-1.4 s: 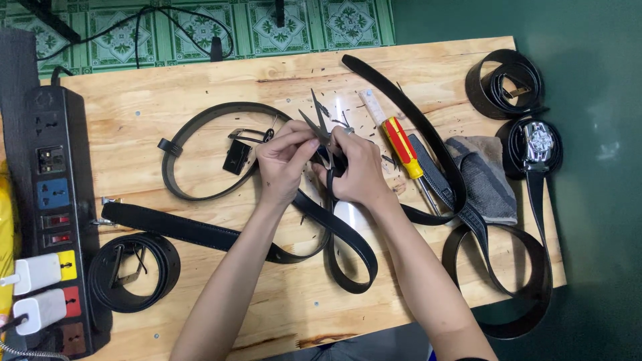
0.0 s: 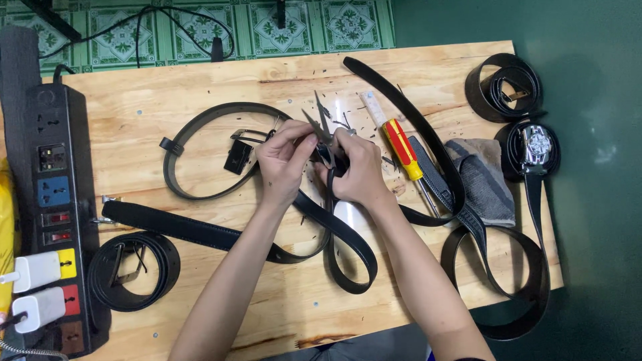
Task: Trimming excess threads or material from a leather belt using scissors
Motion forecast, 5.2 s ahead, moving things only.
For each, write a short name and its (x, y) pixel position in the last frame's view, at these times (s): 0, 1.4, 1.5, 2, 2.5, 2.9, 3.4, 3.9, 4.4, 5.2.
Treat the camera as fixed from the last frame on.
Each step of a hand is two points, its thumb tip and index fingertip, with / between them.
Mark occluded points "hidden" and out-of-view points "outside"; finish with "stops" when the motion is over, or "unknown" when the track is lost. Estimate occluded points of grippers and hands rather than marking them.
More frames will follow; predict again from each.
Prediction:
black-handled scissors: (328, 143) (327, 142) (327, 142) (328, 141) (341, 137) (337, 139) (336, 140) (335, 141) (329, 144) (327, 144)
right hand: (314, 169)/(339, 158) (313, 166)/(337, 156) (315, 166)/(337, 156) (316, 161)/(338, 158) (319, 154)/(345, 155) (314, 156)/(341, 156) (315, 157)/(341, 157) (313, 158)/(341, 159) (313, 167)/(338, 161) (314, 165)/(338, 161)

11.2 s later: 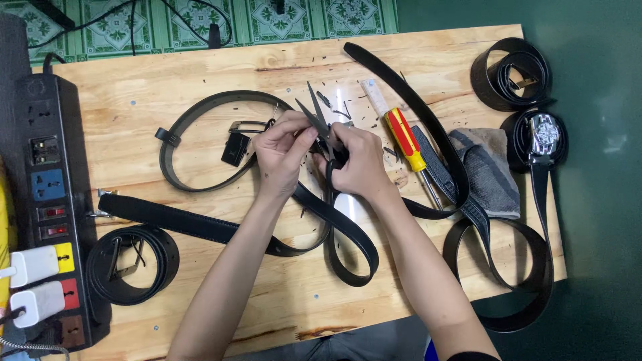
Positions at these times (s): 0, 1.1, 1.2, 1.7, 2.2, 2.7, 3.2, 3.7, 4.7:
left hand: (316, 128)/(314, 118) (315, 129)/(312, 120) (315, 128)/(312, 119) (309, 125)/(310, 107) (301, 126)/(302, 123) (313, 128)/(310, 122) (309, 125)/(312, 121) (314, 122)/(316, 121) (314, 122)/(316, 123)

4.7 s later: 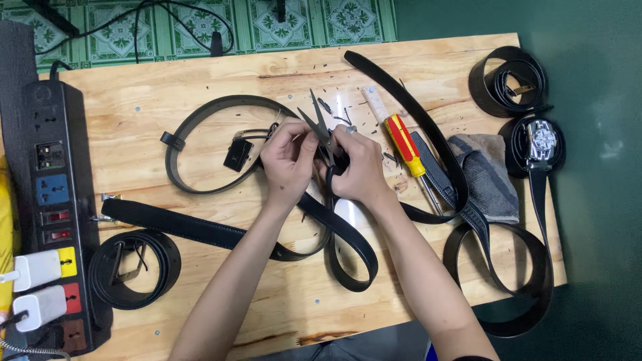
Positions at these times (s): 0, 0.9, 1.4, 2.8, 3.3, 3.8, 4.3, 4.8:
left hand: (317, 128)/(319, 129) (309, 129)/(310, 135) (307, 130)/(308, 136) (306, 128)/(308, 133) (306, 127)/(309, 133) (301, 125)/(305, 129) stops
right hand: (314, 164)/(336, 157) (317, 167)/(334, 155) (328, 169)/(334, 160) (336, 172)/(334, 162) (334, 172)/(335, 161) (324, 159)/(338, 158) (318, 160)/(336, 160) (323, 168)/(332, 160)

